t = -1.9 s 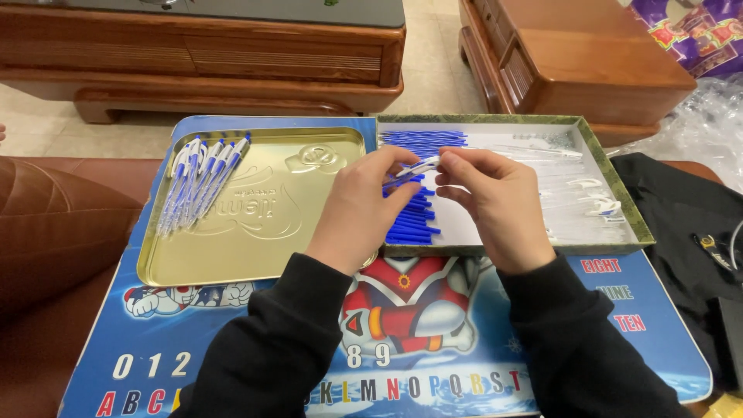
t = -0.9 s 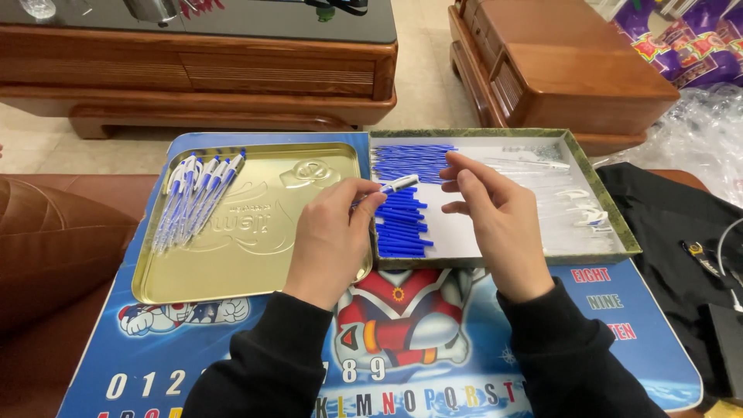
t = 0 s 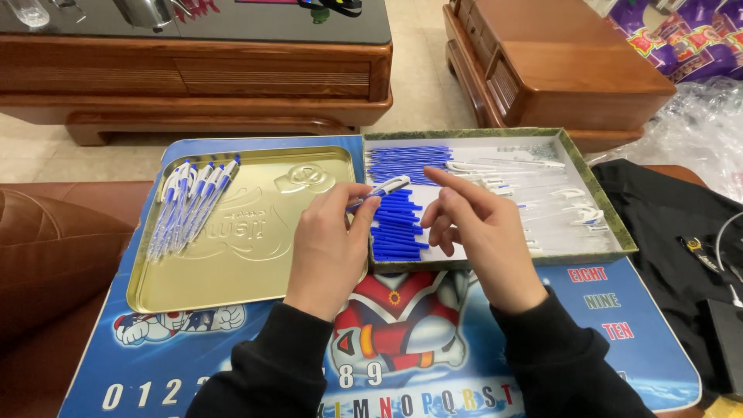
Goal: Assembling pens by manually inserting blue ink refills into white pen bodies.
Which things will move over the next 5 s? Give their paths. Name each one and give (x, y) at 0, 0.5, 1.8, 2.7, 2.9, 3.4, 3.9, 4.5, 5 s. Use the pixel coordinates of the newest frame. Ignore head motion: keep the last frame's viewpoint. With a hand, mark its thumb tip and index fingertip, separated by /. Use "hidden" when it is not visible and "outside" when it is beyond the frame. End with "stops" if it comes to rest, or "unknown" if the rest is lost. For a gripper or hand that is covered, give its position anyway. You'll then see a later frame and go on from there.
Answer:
white and clear pen with blue refill: (376, 192) (375, 189) (203, 180) hidden hidden hidden hidden hidden hidden
clear pen body with white clip: (522, 163) (522, 163) (522, 163) (500, 164) (500, 164) (444, 142) (310, 157) (258, 137) (296, 159)
left hand: (376, 198)/(371, 192) (372, 195)/(367, 182) (219, 181)/(197, 173) (273, 180)/(269, 169) (276, 178)/(273, 171) (428, 175)/(439, 173) (315, 161)/(315, 151) (231, 123)/(255, 138) (311, 144)/(316, 150)
right hand: (444, 193)/(425, 170) (426, 204)/(407, 172) (461, 186)/(436, 174) (496, 167)/(497, 165) (498, 168)/(501, 166) (459, 128)/(457, 131) (495, 161)/(495, 159) (509, 164)/(508, 161) (562, 103)/(559, 96)

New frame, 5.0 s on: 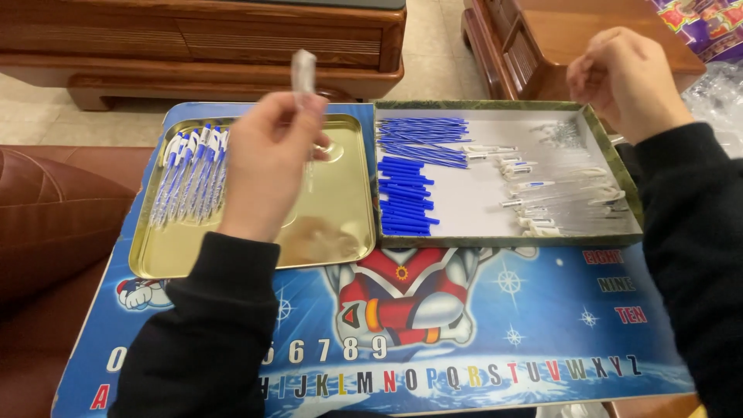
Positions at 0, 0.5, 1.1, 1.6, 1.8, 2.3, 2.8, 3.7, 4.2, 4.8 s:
clear pen body with white clip: (306, 116) (402, 159) (389, 174) (392, 175) (391, 176) (378, 150) (377, 141) (369, 144) (358, 131) (370, 132)
small metal spring: hidden hidden (448, 142) (432, 152) (427, 156) hidden hidden hidden hidden hidden
thin blue ink refill: hidden hidden hidden hidden hidden hidden hidden (430, 148) (423, 141) (461, 105)
left hand: (323, 101)/(328, 109) (423, 169)/(389, 190) (418, 165)/(411, 194) (425, 167)/(415, 193) (425, 167)/(418, 193) (382, 163)/(384, 140) (375, 156)/(374, 134) (366, 158)/(367, 145) (371, 153)/(359, 130) (389, 150)/(382, 155)
right hand: (598, 67)/(597, 58) (417, 184)/(415, 193) (464, 132)/(459, 136) (447, 144)/(442, 146) (434, 155)/(426, 154) (430, 143)/(429, 141) (426, 170)/(430, 166) (439, 151)/(439, 149) (425, 149)/(429, 144) (449, 111)/(437, 107)

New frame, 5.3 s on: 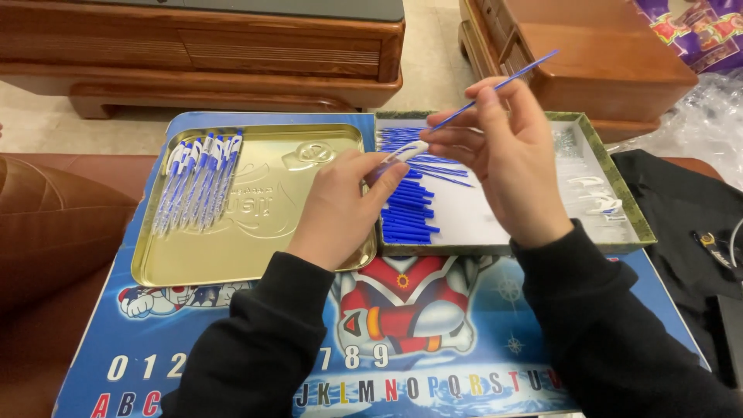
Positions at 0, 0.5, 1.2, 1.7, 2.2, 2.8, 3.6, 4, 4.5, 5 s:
clear pen body with white clip: (389, 161) (387, 158) (354, 156) (359, 157) (386, 164) (375, 163) (383, 182) (379, 181) (378, 181) (385, 178)
thin blue ink refill: (493, 91) (470, 104) (345, 163) (349, 166) hidden hidden hidden hidden hidden hidden
blue plastic pen plunger: hidden hidden (395, 195) (404, 192) (408, 177) (415, 153) (416, 167) (422, 168) (427, 158) (419, 163)
left hand: (403, 166)/(400, 163) (397, 166)/(396, 165) (364, 158)/(353, 155) (366, 161)/(357, 158) (403, 170)/(397, 172) (405, 157)/(400, 162) (420, 174)/(408, 171) (417, 169)/(406, 174) (414, 167)/(404, 181) (416, 169)/(406, 169)
right hand: (483, 89)/(470, 100) (457, 108)/(447, 120) (392, 203)/(384, 195) (396, 196)/(398, 191) (400, 168)/(398, 170) (434, 153)/(415, 154) (431, 160)/(420, 165) (431, 160)/(422, 164) (443, 148)/(431, 143) (431, 160)/(422, 153)

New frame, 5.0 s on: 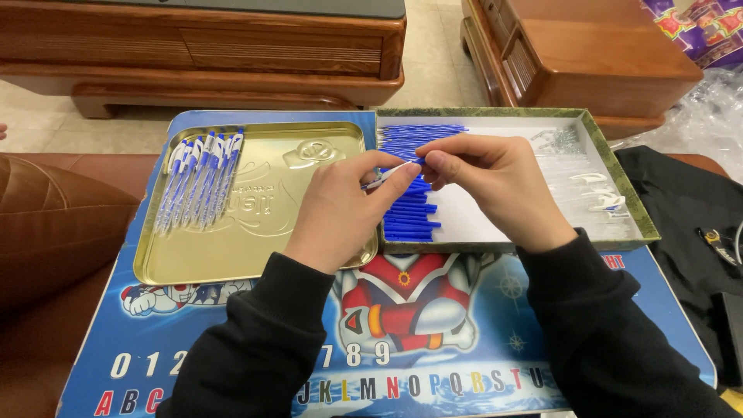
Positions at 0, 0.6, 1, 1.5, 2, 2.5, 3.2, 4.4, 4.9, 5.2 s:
clear pen body with white clip: (385, 175) (395, 164) (386, 160) (373, 161) (377, 165) (383, 164) (422, 191) (185, 144) (183, 155) hidden
blue plastic pen plunger: (419, 160) (432, 147) (422, 145) hidden hidden hidden hidden (194, 118) hidden hidden
left hand: (416, 166)/(406, 166) (395, 174)/(392, 159) (386, 168)/(386, 156) (375, 168)/(373, 163) (379, 172)/(377, 165) (387, 172)/(384, 165) (426, 192)/(431, 184) (178, 145)/(181, 158) (190, 157)/(177, 159) (191, 150)/(195, 153)
right hand: (432, 157)/(422, 150) (445, 143)/(434, 136) (437, 173)/(423, 137) (462, 161)/(441, 135) (459, 161)/(434, 144) (461, 161)/(436, 142) (439, 135)/(433, 103) (504, 117)/(506, 90) (478, 193)/(470, 178) (484, 196)/(480, 190)

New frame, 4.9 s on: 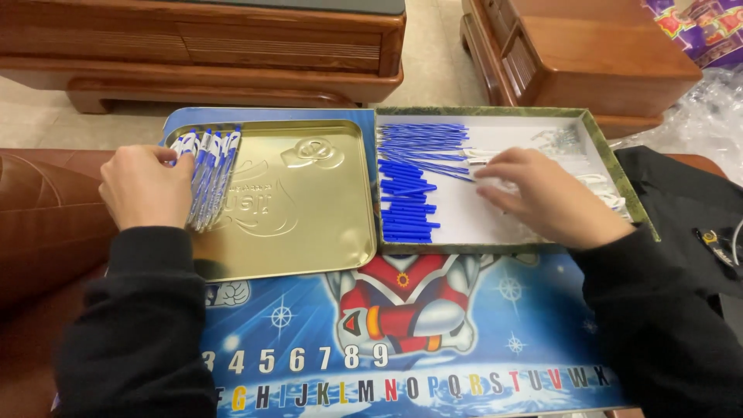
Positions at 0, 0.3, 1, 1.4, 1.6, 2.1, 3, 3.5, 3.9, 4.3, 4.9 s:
clear pen body with white clip: hidden hidden (526, 172) (558, 141) (576, 120) (392, 133) (368, 138) (370, 145) stops
left hand: (187, 155)/(174, 157) (188, 149)/(193, 152) (200, 142)/(214, 157) (209, 140)/(225, 157) (260, 128)/(263, 156) (396, 142)/(405, 132) (373, 150)/(375, 127) (374, 155)/(384, 138) (374, 156)/(384, 139) stops
right hand: (480, 194)/(472, 179) (486, 197)/(481, 190) (515, 181)/(511, 176) (535, 146)/(529, 142) (553, 76)/(551, 73) (465, 144)/(458, 135) (554, 136)/(557, 137) (574, 131)/(561, 128) (589, 105)/(571, 105) (551, 95)/(548, 93) (502, 132)/(496, 132)

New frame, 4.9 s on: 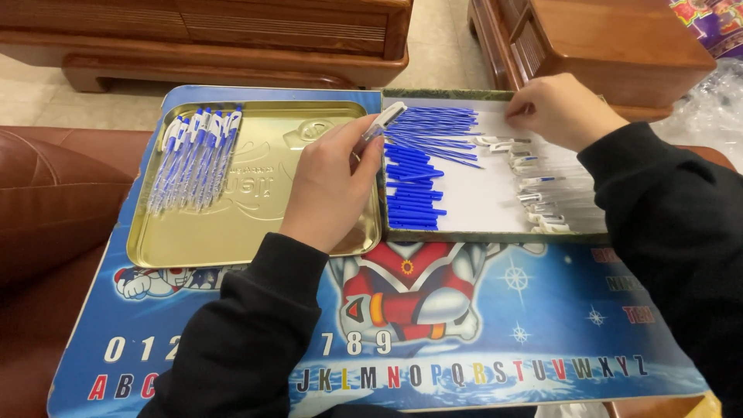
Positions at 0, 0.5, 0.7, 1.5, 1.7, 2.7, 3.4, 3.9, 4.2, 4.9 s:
clear pen body with white clip: (375, 129) (377, 129) (381, 136) (395, 162) (397, 162) (396, 160) (392, 160) (399, 138) (375, 128) (365, 140)
thin blue ink refill: hidden hidden hidden hidden hidden hidden (445, 152) (439, 146) (442, 96) (433, 131)
left hand: (380, 139)/(388, 122) (381, 140)/(389, 121) (390, 145)/(390, 127) (406, 169)/(401, 155) (409, 170)/(402, 156) (407, 169)/(401, 157) (405, 168)/(395, 158) (409, 146)/(399, 138) (385, 134)/(380, 125) (386, 140)/(378, 149)
right hand: (514, 118)/(507, 118) (553, 121)/(550, 121) (556, 84)/(555, 81) (439, 142)/(439, 136) (443, 139)/(442, 133) (432, 149)/(425, 149) (450, 160)/(442, 151) (450, 153)/(458, 154) (451, 124)/(456, 117) (460, 117)/(434, 130)

